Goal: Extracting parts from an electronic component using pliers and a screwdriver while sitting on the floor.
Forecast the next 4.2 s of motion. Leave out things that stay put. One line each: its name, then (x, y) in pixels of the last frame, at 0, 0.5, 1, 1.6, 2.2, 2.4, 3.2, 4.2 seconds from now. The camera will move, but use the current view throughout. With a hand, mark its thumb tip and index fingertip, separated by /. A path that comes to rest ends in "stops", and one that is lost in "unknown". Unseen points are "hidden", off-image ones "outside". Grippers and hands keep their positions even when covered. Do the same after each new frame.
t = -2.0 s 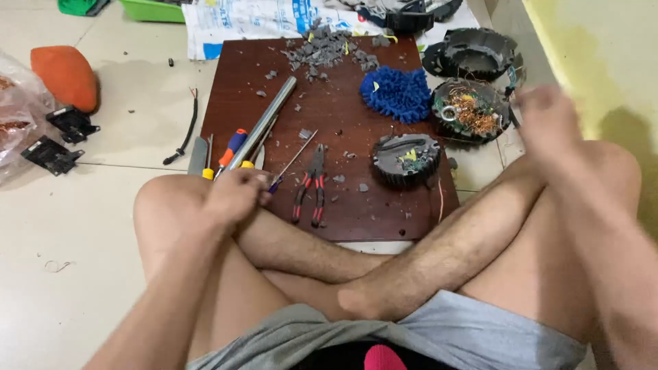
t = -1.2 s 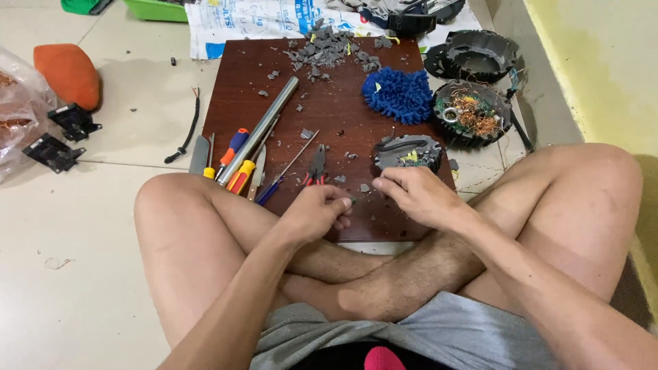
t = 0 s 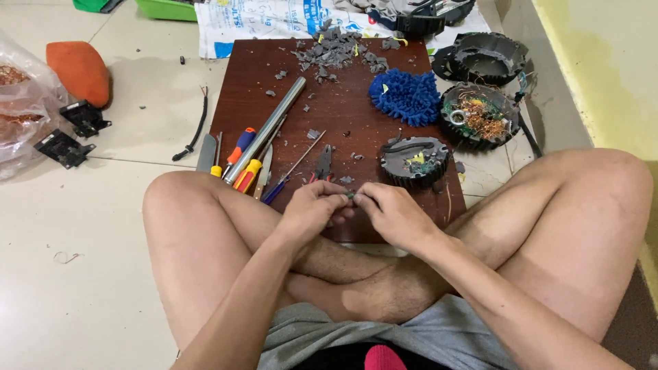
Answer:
thin kinked copper wire: (353, 195) (360, 192) (372, 201) (371, 194) (370, 187) (352, 201) (275, 186) (354, 212)
left hand: (344, 198)/(347, 192) (345, 197)/(360, 186) (327, 202)/(331, 197) (291, 198)/(297, 199) (369, 167)/(373, 183) (347, 168)/(375, 178) (244, 137)/(251, 147) (358, 184)/(355, 224)
right hand: (358, 194)/(361, 210) (369, 192)/(370, 209) (379, 201)/(376, 213) (408, 193)/(414, 194) (374, 155)/(359, 184) (354, 192)/(356, 194) (367, 227)/(387, 200) (362, 180)/(371, 172)

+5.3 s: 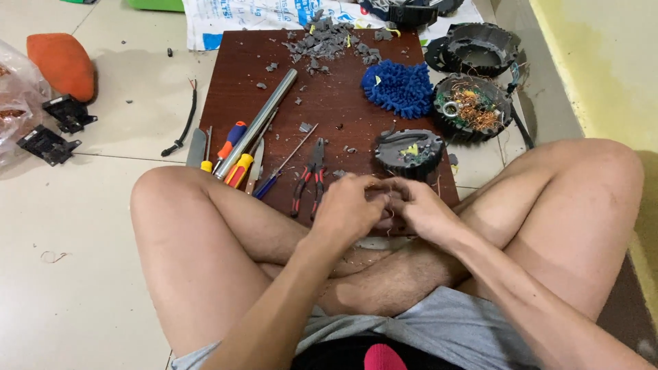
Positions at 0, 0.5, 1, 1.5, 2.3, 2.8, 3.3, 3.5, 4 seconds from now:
thin kinked copper wire: (387, 207) (337, 219) (341, 221) (339, 182) (381, 218) (394, 228) (362, 223) (371, 238) (350, 202)
left hand: (382, 201)/(383, 187) (369, 189)/(366, 192) (376, 191)/(370, 192) (357, 181)/(351, 187) (364, 178)/(371, 178) (392, 192)/(397, 187) (371, 192)/(379, 198) (366, 185)/(376, 189) (354, 185)/(359, 198)
right hand: (388, 200)/(378, 189) (388, 196)/(385, 191) (382, 188)/(380, 202) (402, 178)/(394, 183) (383, 192)/(380, 197) (406, 184)/(401, 189) (368, 200)/(368, 201) (369, 201)/(376, 193) (387, 174)/(363, 177)

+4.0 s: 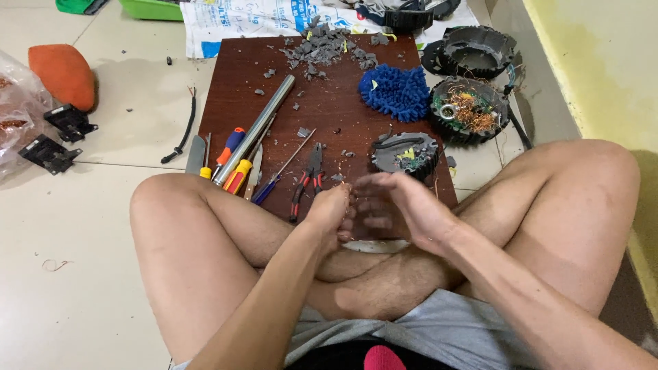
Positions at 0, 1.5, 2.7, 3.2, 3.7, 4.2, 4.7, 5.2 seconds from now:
round black housing with green circuit board: (405, 155) (405, 155) (405, 155) (405, 155) (405, 155) (405, 155) (405, 155) (437, 153)
red and black pliers: (311, 178) (311, 178) (311, 178) (311, 178) (311, 178) (316, 168) (315, 169) (274, 160)
thin blue-handled screwdriver: (283, 168) (283, 168) (283, 168) (283, 168) (283, 168) (283, 168) (290, 151) (249, 143)
thin kinked copper wire: (344, 203) (348, 219) (357, 186) (356, 221) (415, 152) (461, 99) hidden hidden
left hand: (349, 186)/(353, 200) (342, 179)/(342, 194) (349, 187)/(345, 215) (338, 176)/(359, 198) (360, 156)/(407, 182) (343, 182)/(322, 182) (319, 195)/(281, 164) (284, 180)/(257, 171)
right hand: (379, 175)/(356, 179) (398, 144)/(362, 183) (351, 188)/(362, 207) (350, 187)/(347, 200) (378, 143)/(381, 157) (478, 80)/(478, 97) (432, 100)/(442, 105) (452, 155)/(460, 137)

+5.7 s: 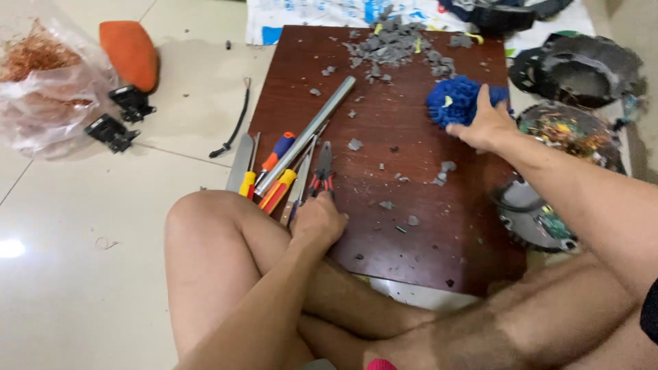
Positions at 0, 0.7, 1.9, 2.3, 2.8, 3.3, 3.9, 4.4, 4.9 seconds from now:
blue chenille cleaning mitt: (463, 103) (409, 266) (374, 87) (442, 235) (409, 85) (347, 149) (322, 173) (435, 188) (424, 72)
red and black pliers: (322, 175) (311, 171) (327, 175) (299, 170) (308, 173) (305, 158) (298, 158) (313, 168) (320, 162)
left hand: (342, 217)/(327, 207) (332, 211)/(318, 203) (335, 215)/(334, 211) (326, 212)/(311, 203) (327, 213)/(315, 205) (300, 182)/(295, 183) (290, 185)/(290, 184) (320, 198)/(316, 198) (328, 199)/(324, 199)
right hand: (445, 131)/(484, 89) (425, 265)/(420, 255) (387, 96)/(393, 89) (468, 255)/(474, 256) (427, 107)/(431, 93) (367, 160)/(365, 164) (338, 189)/(328, 183) (424, 222)/(445, 223) (439, 74)/(447, 69)

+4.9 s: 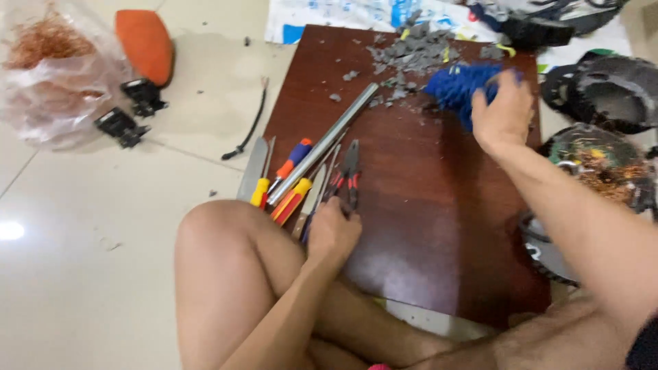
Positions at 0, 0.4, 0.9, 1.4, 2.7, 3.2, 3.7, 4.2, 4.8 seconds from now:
round black housing with green circuit board: (545, 249) (545, 249) (545, 249) (545, 249) (545, 249) (558, 243) (495, 251) (479, 240) (475, 266)
blue chenille cleaning mitt: (468, 90) (534, 146) (485, 105) outside outside outside stops
red and black pliers: (347, 177) (345, 174) (351, 181) (354, 190) (346, 192) stops
thin blue-handled screwdriver: (321, 193) (321, 193) (321, 193) (321, 193) (321, 193) (321, 193) (321, 187) (331, 178) (395, 290)
left hand: (352, 216)/(347, 214) (353, 215)/(344, 213) (361, 223)/(349, 218) (372, 246)/(360, 237) (378, 273)/(371, 258) (371, 258)/(360, 246) (336, 231)/(328, 223) (330, 200)/(315, 199) (385, 314)/(389, 295)
right hand: (480, 91)/(489, 86) (479, 151)/(491, 155) (522, 106)/(524, 93) outside outside (575, 241)/(609, 209) (497, 247)/(516, 232) (463, 239)/(491, 214) (468, 246)/(498, 217)

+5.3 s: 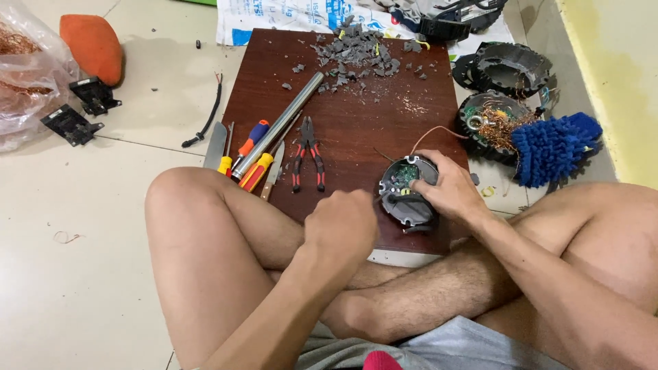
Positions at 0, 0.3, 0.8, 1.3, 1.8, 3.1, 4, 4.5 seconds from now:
round black housing with green circuit board: (410, 192) (417, 186) (433, 186) (427, 191) (425, 205) (436, 214) (438, 213) (442, 209)
thin blue-handled screwdriver: (376, 200) (387, 186) (396, 201) (380, 209) (380, 211) (388, 218) (406, 229) (407, 218)
left hand: (358, 218)/(360, 222) (375, 197)/(369, 198) (384, 205)/(388, 213) (370, 223)/(373, 222) (362, 220)/(371, 222) (374, 225)/(380, 226) (404, 255)/(405, 262) (400, 232)/(404, 229)
right hand: (410, 185)/(415, 156) (415, 180)/(422, 153) (432, 178)/(441, 157) (424, 187)/(439, 158) (414, 193)/(424, 169) (437, 191)/(431, 179) (441, 186)/(440, 182) (443, 185)/(438, 180)

